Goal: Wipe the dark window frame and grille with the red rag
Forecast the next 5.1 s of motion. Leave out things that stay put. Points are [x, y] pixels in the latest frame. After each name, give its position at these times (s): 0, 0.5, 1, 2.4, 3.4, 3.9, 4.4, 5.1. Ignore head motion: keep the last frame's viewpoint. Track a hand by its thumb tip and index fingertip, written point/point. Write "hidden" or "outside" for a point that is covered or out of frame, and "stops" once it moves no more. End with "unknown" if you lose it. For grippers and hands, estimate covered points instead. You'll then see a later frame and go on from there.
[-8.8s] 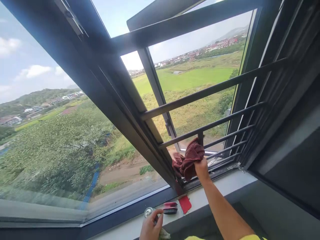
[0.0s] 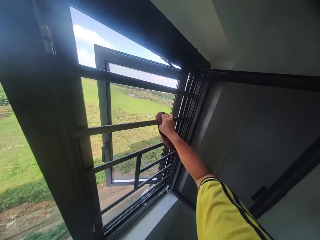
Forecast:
dark red rag: [163, 131] [99, 175] [159, 159] [173, 148] [182, 162] [188, 169] [166, 162] [173, 162]
dirty off-white cloth: hidden outside [149, 198] [163, 181] [162, 193] [161, 200] [157, 197] [162, 197]
right hand: [161, 122]/[161, 120] [84, 177]/[81, 165] [162, 149]/[164, 140] [178, 136]/[179, 138] unknown

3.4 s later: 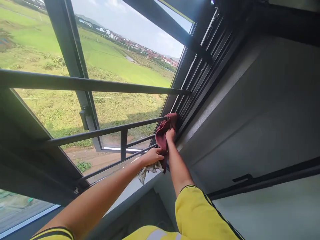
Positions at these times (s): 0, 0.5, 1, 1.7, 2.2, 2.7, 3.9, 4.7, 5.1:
dark red rag: [175, 142] [179, 151] [157, 140] [165, 140] [161, 144] [157, 148] [115, 181] [92, 209] [74, 216]
dirty off-white cloth: [147, 171] [145, 178] [142, 172] [148, 172] [144, 174] [140, 181] outside outside outside

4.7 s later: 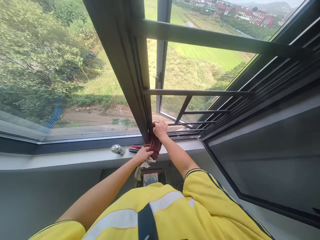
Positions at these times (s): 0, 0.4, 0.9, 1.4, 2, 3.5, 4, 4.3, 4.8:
dark red rag: [155, 144] [148, 142] [143, 142] [146, 139] [144, 146] [141, 148] [135, 73] hidden [139, 98]
dirty off-white cloth: [142, 168] [138, 167] [134, 160] [134, 164] [134, 169] [129, 174] [137, 119] [119, 55] [131, 129]
left hand: [154, 152]/[155, 151] [151, 151]/[151, 151] [144, 140]/[144, 141] [143, 145]/[144, 144] [143, 151]/[144, 151] [139, 153]/[138, 150] [149, 102]/[149, 101] outside [145, 105]/[151, 103]
right hand: [154, 127]/[154, 126] [150, 124]/[149, 124] [150, 125]/[148, 121] [152, 121]/[150, 118] [149, 132]/[149, 130] [145, 132]/[147, 133] outside unknown

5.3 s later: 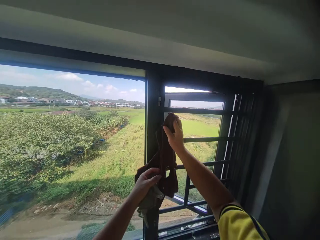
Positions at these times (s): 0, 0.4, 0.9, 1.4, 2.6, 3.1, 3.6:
dark red rag: [166, 157] [161, 157] [160, 152] [155, 145] hidden [217, 202] outside
dirty off-white cloth: [149, 193] [146, 184] [153, 183] [146, 187] outside outside outside
right hand: [165, 124]/[166, 117] [150, 117]/[151, 119] [151, 116]/[152, 119] [150, 111]/[152, 114] unknown

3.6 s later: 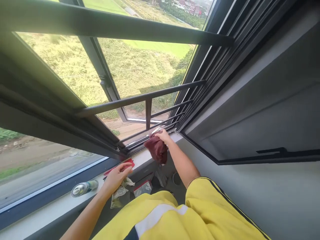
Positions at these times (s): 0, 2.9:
dark red rag: [157, 148] [169, 113]
dirty off-white cloth: [121, 192] [141, 174]
left hand: [133, 165]/[132, 164] [142, 161]/[142, 162]
right hand: [158, 133]/[160, 129] [178, 110]/[181, 108]

